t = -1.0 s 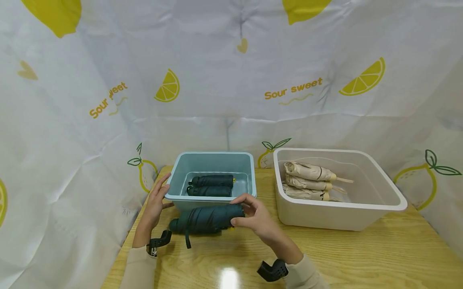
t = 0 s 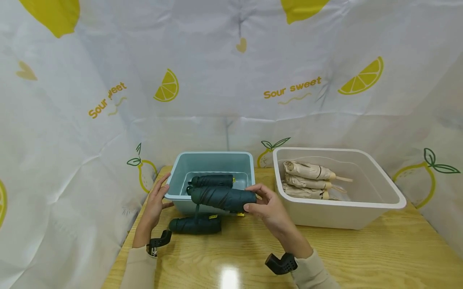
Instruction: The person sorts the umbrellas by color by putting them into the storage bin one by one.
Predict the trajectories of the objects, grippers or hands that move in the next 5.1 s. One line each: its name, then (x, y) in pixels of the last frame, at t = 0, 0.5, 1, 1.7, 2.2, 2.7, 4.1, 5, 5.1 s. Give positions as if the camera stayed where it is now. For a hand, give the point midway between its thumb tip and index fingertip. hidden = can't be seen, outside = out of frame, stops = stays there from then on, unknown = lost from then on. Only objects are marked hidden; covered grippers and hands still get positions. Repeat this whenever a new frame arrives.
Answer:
dark green folded umbrella: (224, 198) (222, 189) (218, 175) (211, 164) (210, 166) (212, 173) (211, 180) stops
right hand: (250, 200) (250, 190) (243, 173) (233, 160) (228, 162) (228, 167) (228, 174) (230, 169) (229, 166)

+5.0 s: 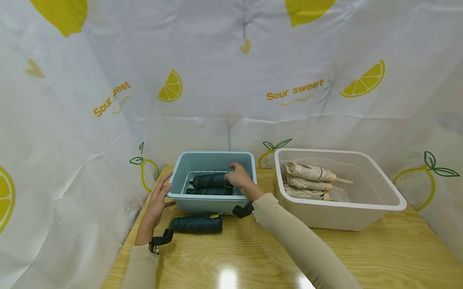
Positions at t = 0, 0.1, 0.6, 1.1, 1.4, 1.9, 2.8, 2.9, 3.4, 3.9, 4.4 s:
right hand: (232, 169) (231, 166) (224, 178) (215, 220) (215, 226) stops

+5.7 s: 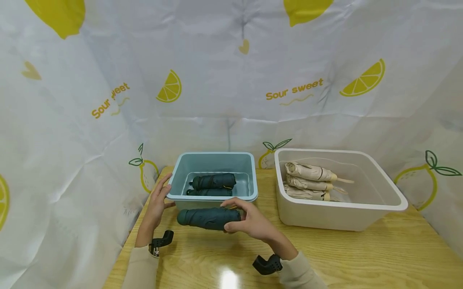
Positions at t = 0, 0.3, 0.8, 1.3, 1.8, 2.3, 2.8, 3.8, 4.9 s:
dark green folded umbrella: (209, 218) (212, 214) (216, 208) (220, 197) (218, 185) (215, 176) (215, 166) (216, 167) (217, 172)
right hand: (227, 216) (232, 213) (236, 206) (240, 196) (237, 182) (232, 171) (230, 163) (228, 162) (233, 167)

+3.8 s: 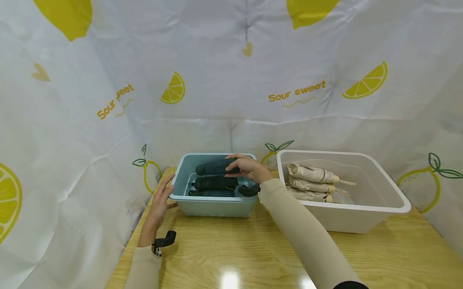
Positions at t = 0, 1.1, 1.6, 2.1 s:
right hand: (231, 163) (235, 168) (236, 165) (249, 188)

